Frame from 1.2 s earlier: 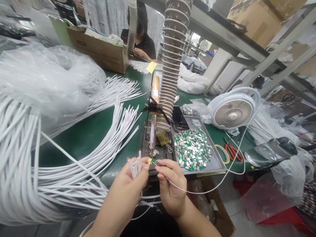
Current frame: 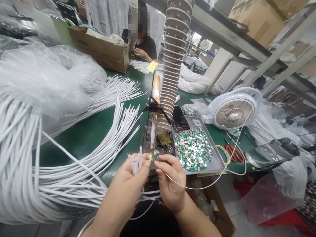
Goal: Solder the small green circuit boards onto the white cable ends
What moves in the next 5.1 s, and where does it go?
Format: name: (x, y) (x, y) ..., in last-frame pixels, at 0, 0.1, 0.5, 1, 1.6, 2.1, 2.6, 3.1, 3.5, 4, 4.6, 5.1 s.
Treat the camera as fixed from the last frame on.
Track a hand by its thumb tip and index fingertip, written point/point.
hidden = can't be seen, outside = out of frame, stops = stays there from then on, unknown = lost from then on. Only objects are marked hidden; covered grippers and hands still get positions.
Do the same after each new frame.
bunch of white cables: (136, 163) (136, 163) (137, 166) (139, 170) (136, 166) (134, 162) (133, 161) (135, 164) (139, 179) (138, 186) (139, 176) (139, 180)
solder wire: (217, 180) (218, 179) (224, 187) (224, 181) (217, 172) (217, 168) (216, 170) (216, 171) (230, 182) (244, 169) (237, 153) (241, 186)
small green circuit board: (156, 157) (155, 158) (155, 161) (156, 168) (154, 160) (153, 157) (153, 156) (153, 158) (155, 173) (175, 180) stops
left hand: (151, 159)/(151, 158) (151, 159)/(151, 158) (152, 162)/(152, 161) (154, 169)/(155, 171) (152, 165)/(151, 173) (151, 161)/(148, 168) (151, 160)/(148, 166) (152, 163)/(150, 169) (151, 175)/(154, 177) (153, 182)/(152, 189) (149, 176)/(152, 178) (152, 173)/(146, 192)
right hand: (161, 170)/(154, 164) (161, 170)/(154, 164) (166, 172)/(158, 164) (163, 171)/(155, 168) (163, 172)/(156, 169) (161, 169)/(153, 165) (160, 167)/(154, 162) (161, 171)/(153, 166) (175, 178)/(168, 180) (193, 152)/(187, 152) (186, 149)/(182, 147) (182, 160)/(178, 159)

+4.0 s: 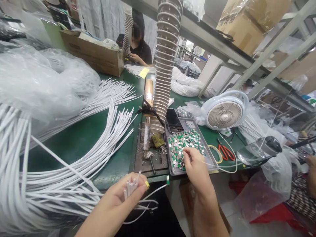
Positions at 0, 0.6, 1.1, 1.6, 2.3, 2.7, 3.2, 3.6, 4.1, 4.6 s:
bunch of white cables: (131, 187) (132, 178) (132, 181) (131, 177) (132, 180) (130, 179) (130, 175) (131, 171) (131, 167) (131, 167)
solder wire: (232, 166) (227, 152) (228, 181) (212, 174) (207, 173) (215, 183) (204, 168) (210, 172) (208, 169) (208, 169)
small green circuit board: hidden hidden (171, 160) (147, 171) (148, 173) (149, 172) (147, 166) (148, 163) (149, 159) (149, 158)
left hand: (146, 183)/(145, 190) (141, 177)/(146, 179) (145, 174)/(139, 194) (145, 170)/(145, 172) (144, 174)/(146, 172) (144, 170)/(145, 170) (144, 167)/(144, 166) (144, 164)/(144, 163) (145, 161)/(146, 161) (145, 160)/(144, 160)
right hand: (186, 152)/(181, 152) (180, 150)/(175, 149) (175, 160)/(170, 160) (153, 172)/(148, 170) (152, 174)/(149, 174) (159, 176)/(152, 167) (157, 178)/(149, 173) (156, 174)/(149, 170) (157, 171)/(149, 166) (156, 171)/(149, 166)

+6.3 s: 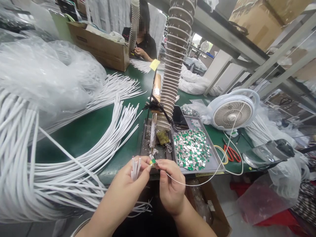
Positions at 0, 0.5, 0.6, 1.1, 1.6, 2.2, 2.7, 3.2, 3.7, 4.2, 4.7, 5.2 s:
bunch of white cables: (135, 168) (135, 163) (134, 163) (132, 161) (133, 162) (133, 162) (132, 163) (134, 167) (134, 169) (137, 172) (135, 172) (135, 167)
solder wire: (217, 170) (215, 169) (215, 167) (215, 164) (215, 162) (216, 161) (216, 162) (221, 167) (222, 168) (227, 169) (224, 173) (218, 166)
small green circuit board: (154, 161) (153, 156) (153, 156) (151, 154) (151, 155) (151, 154) (151, 154) (151, 158) (153, 163) (154, 168) (154, 166) (154, 163)
left hand: (151, 164)/(150, 172) (151, 161)/(149, 167) (151, 160)/(148, 167) (150, 158)/(147, 165) (149, 159)/(146, 167) (151, 158)/(148, 166) (149, 159)/(147, 167) (150, 162)/(150, 167) (151, 165)/(151, 169) (151, 166)/(151, 173) (150, 166)/(149, 171) (150, 164)/(150, 167)
right hand: (163, 172)/(157, 167) (161, 169)/(154, 165) (161, 167)/(153, 164) (160, 166)/(152, 162) (160, 168)/(152, 164) (160, 165)/(152, 162) (160, 167)/(152, 163) (166, 168)/(158, 163) (164, 172)/(157, 171) (161, 170)/(152, 166) (162, 174)/(153, 172) (162, 169)/(156, 168)

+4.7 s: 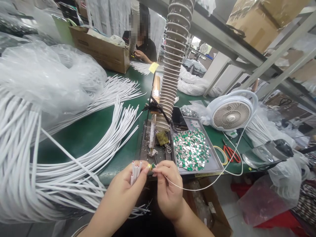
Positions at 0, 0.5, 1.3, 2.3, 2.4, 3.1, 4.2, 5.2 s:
bunch of white cables: (135, 172) (135, 168) (135, 162) (134, 164) (134, 166) (140, 185) (145, 186) (145, 176)
solder wire: (222, 172) (217, 166) (217, 162) (216, 163) (216, 163) (224, 174) (242, 166) (243, 188)
small green circuit board: (154, 167) (154, 163) (154, 156) (153, 158) (153, 160) (157, 176) hidden hidden
left hand: (150, 166)/(148, 172) (150, 164)/(150, 168) (150, 159)/(150, 163) (149, 161)/(149, 165) (150, 162)/(149, 167) (152, 179)/(157, 177) (151, 192)/(149, 195) (152, 179)/(151, 187)
right hand: (161, 174)/(153, 172) (162, 169)/(155, 168) (161, 164)/(153, 163) (161, 167)/(153, 165) (161, 168)/(154, 167) (167, 176)/(157, 174) (190, 154)/(188, 153) (183, 166)/(179, 165)

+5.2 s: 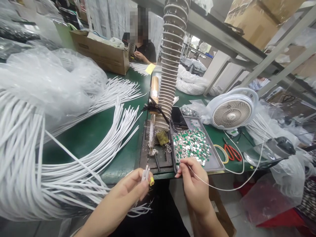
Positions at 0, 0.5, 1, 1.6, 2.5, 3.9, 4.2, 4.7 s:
bunch of white cables: (145, 175) (147, 177) (146, 178) (143, 177) (145, 183) (146, 185) (143, 179) (141, 180)
solder wire: (242, 186) (227, 177) (221, 169) (225, 176) (221, 169) (217, 167) (224, 172) (223, 175)
small green circuit board: (178, 165) (160, 176) (156, 183) (157, 178) (158, 184) (157, 188) (157, 175) (154, 174)
left hand: (152, 178)/(151, 185) (155, 178)/(155, 185) (155, 179)/(156, 188) (152, 176)/(154, 179) (155, 179)/(156, 183) (156, 181)/(156, 187) (154, 175)/(155, 181) (150, 174)/(152, 174)
right hand: (183, 164)/(179, 164) (166, 173)/(161, 174) (159, 179)/(156, 187) (159, 177)/(160, 179) (163, 176)/(160, 187) (156, 180)/(159, 188) (162, 172)/(157, 174) (160, 176)/(155, 174)

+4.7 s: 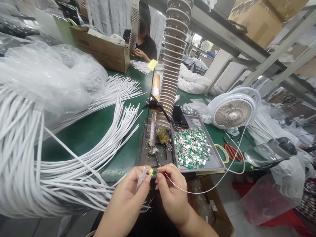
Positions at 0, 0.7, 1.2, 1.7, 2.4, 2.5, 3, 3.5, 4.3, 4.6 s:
bunch of white cables: (141, 178) (142, 165) (141, 164) (140, 160) (139, 158) (140, 157) (141, 161) (142, 168) (140, 164) (140, 161)
solder wire: (225, 174) (220, 167) (223, 167) (222, 167) (221, 165) (224, 165) (224, 167) (224, 167) (222, 163) (217, 161)
small green circuit board: (155, 173) (155, 162) (155, 160) (154, 156) (154, 154) (154, 154) (154, 158) (155, 167) (152, 160) (152, 157)
left hand: (151, 173)/(153, 172) (154, 162)/(152, 163) (151, 160)/(151, 160) (149, 156)/(149, 156) (149, 154)/(149, 154) (150, 154)/(149, 154) (151, 158)/(150, 159) (154, 167)/(152, 173) (153, 165)/(150, 168) (150, 161)/(149, 165)
right hand: (161, 175)/(156, 172) (166, 174)/(158, 169) (165, 173)/(157, 168) (163, 169)/(155, 163) (162, 168)/(154, 161) (162, 167)/(154, 160) (164, 170)/(157, 163) (163, 168)/(156, 168) stops

